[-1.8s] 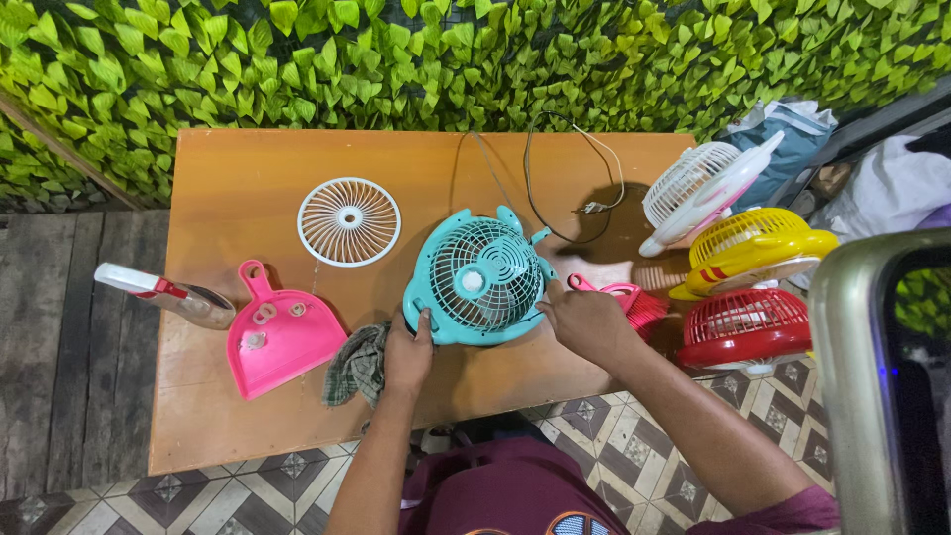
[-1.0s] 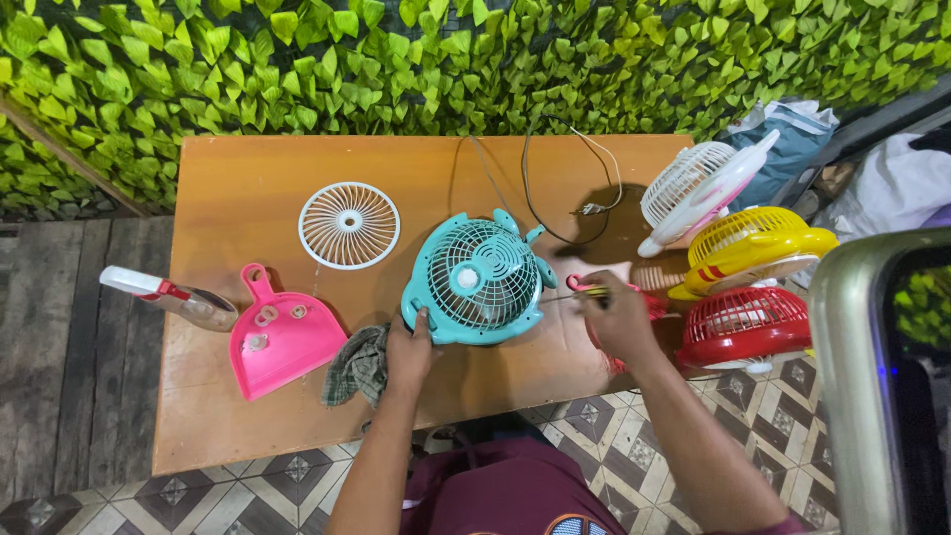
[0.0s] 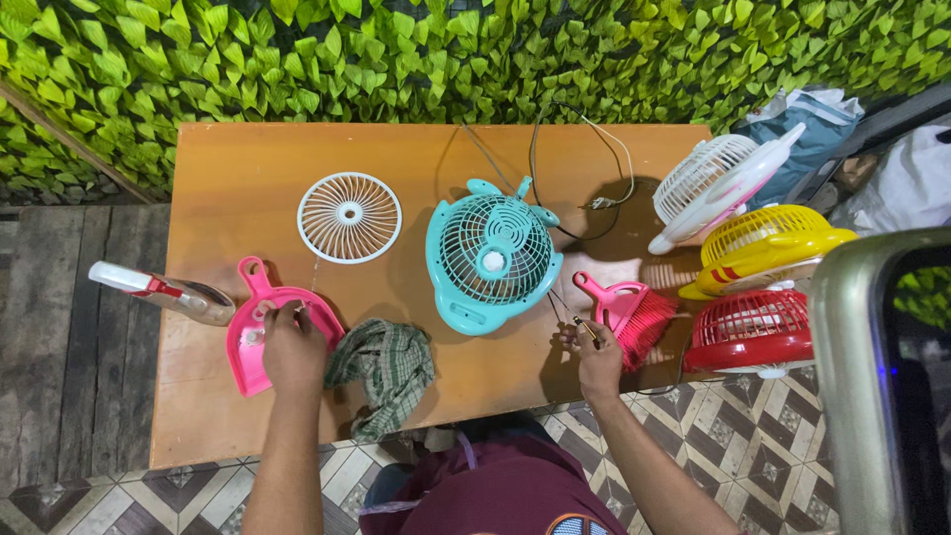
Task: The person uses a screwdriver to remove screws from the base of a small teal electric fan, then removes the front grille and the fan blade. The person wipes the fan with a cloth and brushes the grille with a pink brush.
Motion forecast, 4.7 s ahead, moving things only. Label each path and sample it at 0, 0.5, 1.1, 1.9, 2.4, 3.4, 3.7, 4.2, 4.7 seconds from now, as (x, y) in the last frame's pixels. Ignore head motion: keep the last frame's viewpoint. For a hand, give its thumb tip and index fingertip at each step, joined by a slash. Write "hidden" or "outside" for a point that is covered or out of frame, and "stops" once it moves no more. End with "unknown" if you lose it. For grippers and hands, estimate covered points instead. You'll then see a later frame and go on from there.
screwdriver with yellow and black handle: (580, 324) (578, 324) (577, 326) (527, 364) (545, 348) (550, 287) (560, 278) (572, 280) (564, 279)
left hand: (303, 309)/(297, 299) (311, 303)/(304, 303) (310, 312)/(298, 305) (500, 353)/(503, 355) (483, 346)/(487, 348) (460, 319)/(459, 328) (460, 319)/(455, 320) (463, 321)/(461, 325) (464, 319)/(464, 326)
right hand: (582, 329)/(579, 322) (580, 333)/(576, 324) (579, 334)/(577, 326) (513, 369)/(516, 352) (530, 341)/(532, 336) (529, 295)/(535, 296) (557, 279)/(552, 283) (571, 279)/(577, 277) (561, 280)/(571, 276)

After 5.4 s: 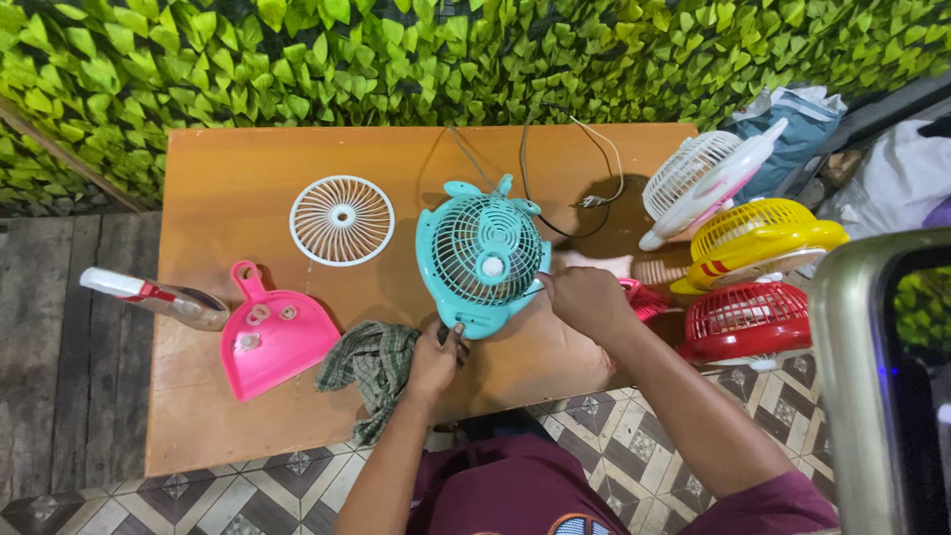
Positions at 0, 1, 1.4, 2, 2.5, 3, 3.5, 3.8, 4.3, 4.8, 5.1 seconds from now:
screwdriver with yellow and black handle: (538, 288) hidden hidden (534, 291) (532, 291) (529, 290) (601, 296) (582, 340) stops
left hand: (461, 326)/(462, 333) (462, 326)/(466, 334) (465, 326)/(467, 336) (464, 326)/(465, 333) (464, 325)/(466, 334) (459, 325)/(461, 333) (448, 328)/(454, 337) (315, 340)/(310, 328) (293, 336)/(281, 307) (296, 328)/(294, 320) (298, 334)/(289, 323)
right hand: (541, 278)/(561, 277) (538, 288)/(558, 276) (539, 283)/(555, 271) (539, 283)/(557, 283) (535, 287)/(554, 277) (533, 286)/(554, 277) (605, 292)/(599, 298) (596, 341)/(593, 339) (590, 349)/(589, 345) stops

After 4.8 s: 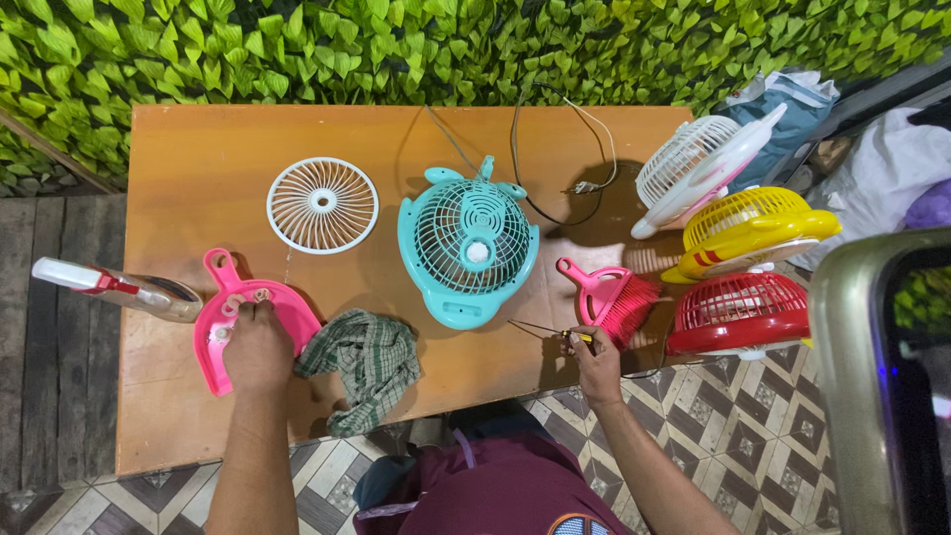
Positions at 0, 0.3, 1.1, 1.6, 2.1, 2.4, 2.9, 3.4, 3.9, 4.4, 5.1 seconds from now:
screwdriver with yellow and black handle: (568, 333) (566, 332) (497, 353) (506, 344) (528, 326) (531, 314) (533, 308) (528, 309) (525, 309) (542, 299) (550, 297)
left hand: (270, 318)/(268, 310) (272, 324)/(262, 313) (473, 350)/(474, 340) (471, 353)/(476, 346) (440, 328)/(441, 323) (429, 287)/(423, 294) (477, 314)/(482, 320) stops
right hand: (574, 336)/(571, 332) (576, 336)/(573, 332) (487, 356)/(488, 343) (491, 348)/(492, 345) (513, 328)/(512, 333) (514, 315)/(512, 324) (519, 311)/(520, 313) (512, 312)/(516, 310) (514, 310)/(524, 314) (538, 298)/(541, 300) (547, 294)/(553, 294)

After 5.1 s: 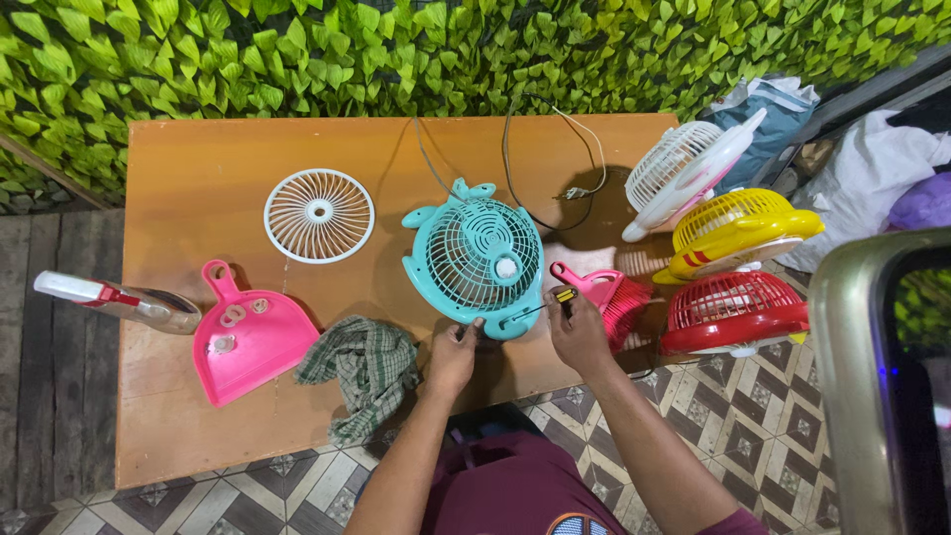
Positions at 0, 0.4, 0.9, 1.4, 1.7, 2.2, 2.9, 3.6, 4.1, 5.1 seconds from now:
screwdriver with yellow and black handle: (551, 302) (545, 303) (555, 303) (582, 305) (595, 303) (553, 344) (528, 306) (527, 296) stops
left hand: (480, 320)/(482, 330) (480, 321)/(481, 330) (480, 321)/(477, 334) (527, 325)/(519, 313) (516, 316)/(517, 319) (526, 339)/(522, 353) (468, 310)/(461, 318) (475, 317)/(457, 317) stops
right hand: (549, 299)/(554, 299) (540, 303)/(544, 301) (552, 298)/(556, 299) (587, 295)/(579, 302) (597, 292)/(587, 305) (537, 348)/(538, 338) (520, 319)/(525, 315) (524, 314)/(535, 315) stops

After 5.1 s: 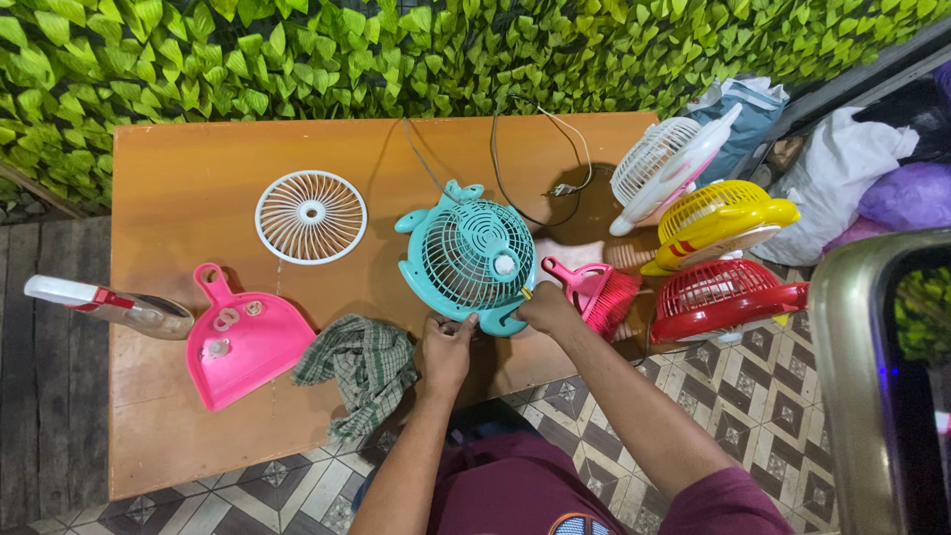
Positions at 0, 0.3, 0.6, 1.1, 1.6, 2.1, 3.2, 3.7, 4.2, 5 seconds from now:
screwdriver with yellow and black handle: (525, 296) (527, 296) (555, 280) (560, 294) (551, 294) (552, 294) hidden hidden hidden hidden
left hand: (473, 317)/(456, 318) (473, 316)/(457, 316) (467, 316)/(458, 319) (423, 289)/(425, 303) (423, 289)/(428, 301) (423, 290)/(427, 302) (425, 290)/(430, 304) (432, 297)/(431, 311) (440, 301)/(436, 317) (441, 301)/(437, 319)
right hand: (515, 315)/(530, 313) (520, 312)/(532, 315) (556, 274)/(556, 287) (561, 289)/(563, 293) (549, 291)/(550, 292) (550, 293)/(553, 296) (527, 300)/(548, 294) (535, 308)/(558, 307) (538, 308)/(556, 307) (542, 309)/(558, 298)

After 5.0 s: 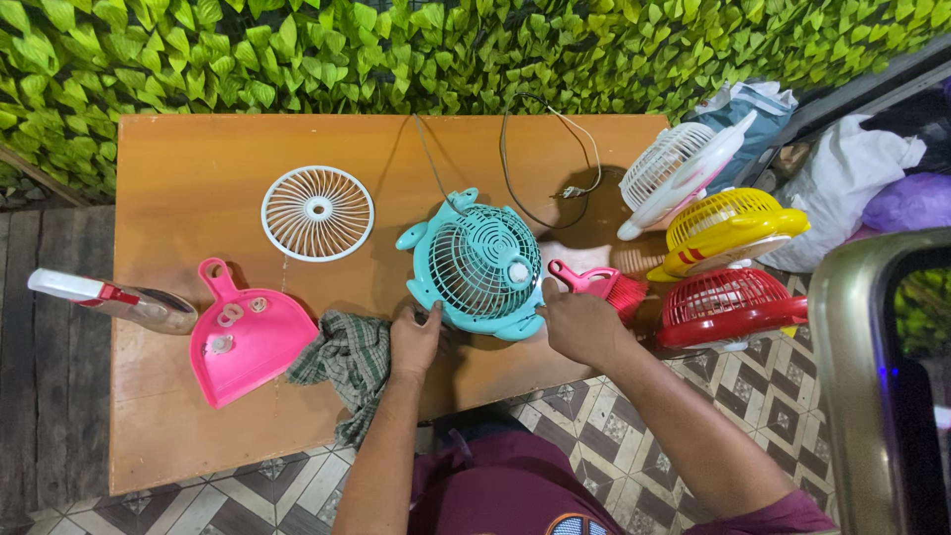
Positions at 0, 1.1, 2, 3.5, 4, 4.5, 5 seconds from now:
teal electric fan: (477, 266) (484, 259) (487, 248) stops
left hand: (440, 301)/(435, 318) (456, 314)/(454, 326) (326, 357)/(318, 357) (254, 333)/(254, 329) (267, 318)/(264, 317) (283, 313)/(280, 317) (299, 317)/(290, 317)
right hand: (541, 312)/(557, 301) (550, 290)/(550, 306) (548, 330)/(548, 326) (556, 329)/(555, 324) stops

